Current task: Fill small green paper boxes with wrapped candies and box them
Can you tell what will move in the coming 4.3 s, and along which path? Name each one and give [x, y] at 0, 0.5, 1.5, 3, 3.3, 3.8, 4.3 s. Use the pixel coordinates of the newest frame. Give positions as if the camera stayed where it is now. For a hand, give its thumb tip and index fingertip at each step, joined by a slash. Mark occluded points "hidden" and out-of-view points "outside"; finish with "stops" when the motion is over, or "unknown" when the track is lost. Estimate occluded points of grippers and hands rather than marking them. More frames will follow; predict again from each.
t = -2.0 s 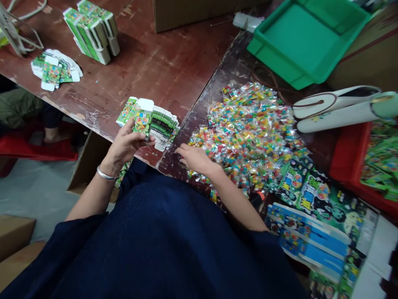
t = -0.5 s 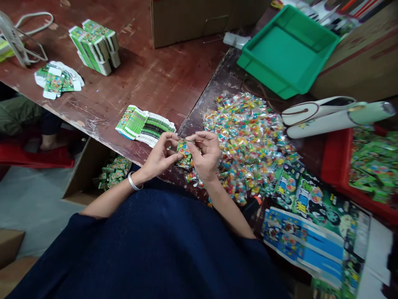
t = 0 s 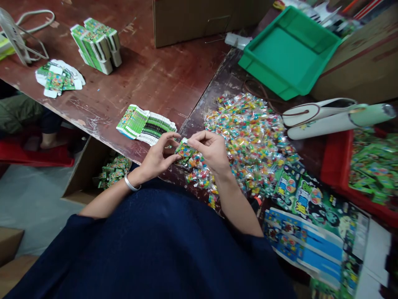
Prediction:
small green paper box: [185, 151] [159, 161] hidden hidden hidden hidden hidden
small green paper box: hidden hidden [126, 112] [185, 142] [188, 148] [189, 157] [186, 160]
left hand: [182, 157]/[180, 137] [157, 162]/[164, 152] [127, 117]/[118, 115] [184, 144]/[179, 138] [187, 146]/[184, 133] unknown
right hand: [186, 140]/[191, 142] [188, 150]/[185, 141] [181, 149]/[179, 147] [187, 144]/[186, 146] [192, 143]/[193, 134] [186, 143]/[193, 140] [188, 142]/[193, 146]

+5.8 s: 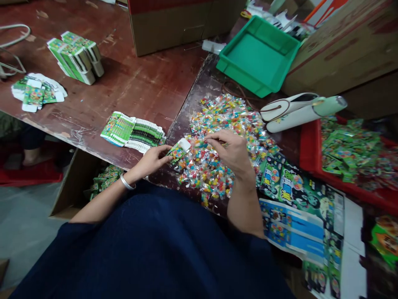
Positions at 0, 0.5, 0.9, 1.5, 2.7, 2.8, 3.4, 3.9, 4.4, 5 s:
small green paper box: hidden hidden hidden hidden hidden hidden [172, 148] [173, 152] [178, 148] [176, 159]
wrapped candy: [205, 140] [195, 140] hidden hidden hidden hidden hidden hidden hidden hidden
left hand: [173, 157]/[176, 152] [178, 160]/[179, 142] [183, 160]/[178, 149] [175, 157]/[173, 143] unknown
right hand: [207, 139]/[203, 140] [195, 139]/[189, 137] [183, 148]/[183, 150] [180, 144]/[184, 146] [184, 151]/[183, 148] [185, 151]/[183, 148] [179, 139]/[179, 143] [180, 150]/[183, 152] [181, 146]/[186, 137] [181, 144]/[185, 143]

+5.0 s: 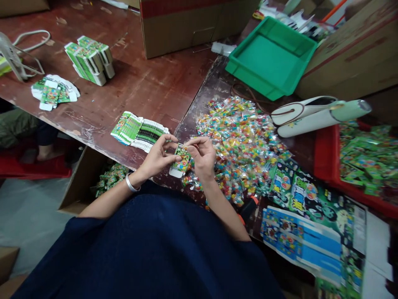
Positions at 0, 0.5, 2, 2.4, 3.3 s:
small green paper box: [182, 160] [182, 159] [195, 153] [191, 150] [184, 154]
left hand: [184, 159]/[176, 143] [182, 161]/[183, 142] [192, 163]/[190, 155] [189, 159]/[186, 141] [185, 154]/[177, 139]
right hand: [187, 145]/[191, 145] [186, 145]/[190, 149] [211, 137]/[210, 140] [196, 147]/[194, 143] [186, 141]/[190, 136]

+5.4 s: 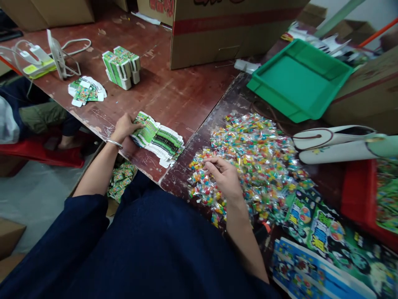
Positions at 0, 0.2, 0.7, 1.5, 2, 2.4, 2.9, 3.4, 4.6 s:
small green paper box: [141, 123] [148, 126] [188, 156] [189, 164] [194, 157] [191, 166] [189, 166] [188, 168] [193, 157]
left hand: [140, 125]/[132, 122] [148, 129]/[142, 124] [189, 169]/[191, 150] [191, 169]/[190, 168] [192, 161]/[190, 142] [191, 165]/[194, 155] [189, 164]/[187, 152] [189, 166]/[192, 153] [189, 163]/[190, 160]
right hand: [205, 162]/[203, 163] [199, 153]/[198, 148] [202, 151]/[196, 149] [192, 165]/[197, 165] [197, 156]/[198, 152] [198, 156]/[196, 158] [192, 154]/[196, 155] [193, 158]/[194, 161] [239, 146]/[236, 143]

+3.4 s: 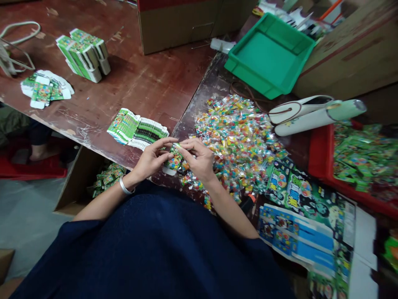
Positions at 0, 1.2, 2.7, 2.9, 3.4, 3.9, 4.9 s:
small green paper box: [175, 159] [178, 146] [180, 155] [180, 157] hidden hidden hidden
small green paper box: hidden hidden hidden hidden hidden [120, 117] [179, 154]
left hand: [175, 156]/[177, 142] [175, 153]/[176, 150] [178, 159]/[177, 140] [179, 159]/[180, 142] [121, 164]/[126, 157] [119, 121]/[110, 119] [178, 165]/[182, 158]
right hand: [178, 147]/[180, 151] [222, 129]/[219, 126] [181, 142]/[185, 145] [181, 142]/[184, 148] [185, 150]/[184, 145] [182, 154]/[181, 150] [182, 152]/[182, 155]

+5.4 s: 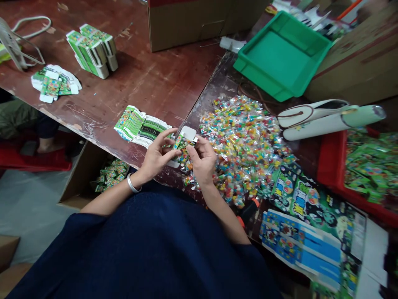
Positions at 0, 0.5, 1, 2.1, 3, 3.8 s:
small green paper box: [183, 145] [181, 159] [181, 156] [167, 142] [184, 150] [183, 155]
left hand: [183, 153]/[179, 134] [183, 157]/[179, 145] [179, 156]/[178, 141] [164, 151]/[164, 140] [183, 161]/[182, 138] [182, 160]/[181, 143]
right hand: [187, 146]/[190, 140] [188, 146]/[189, 147] [182, 144]/[187, 145] [192, 156]/[191, 155] [190, 149]/[190, 140] [185, 146]/[190, 146]

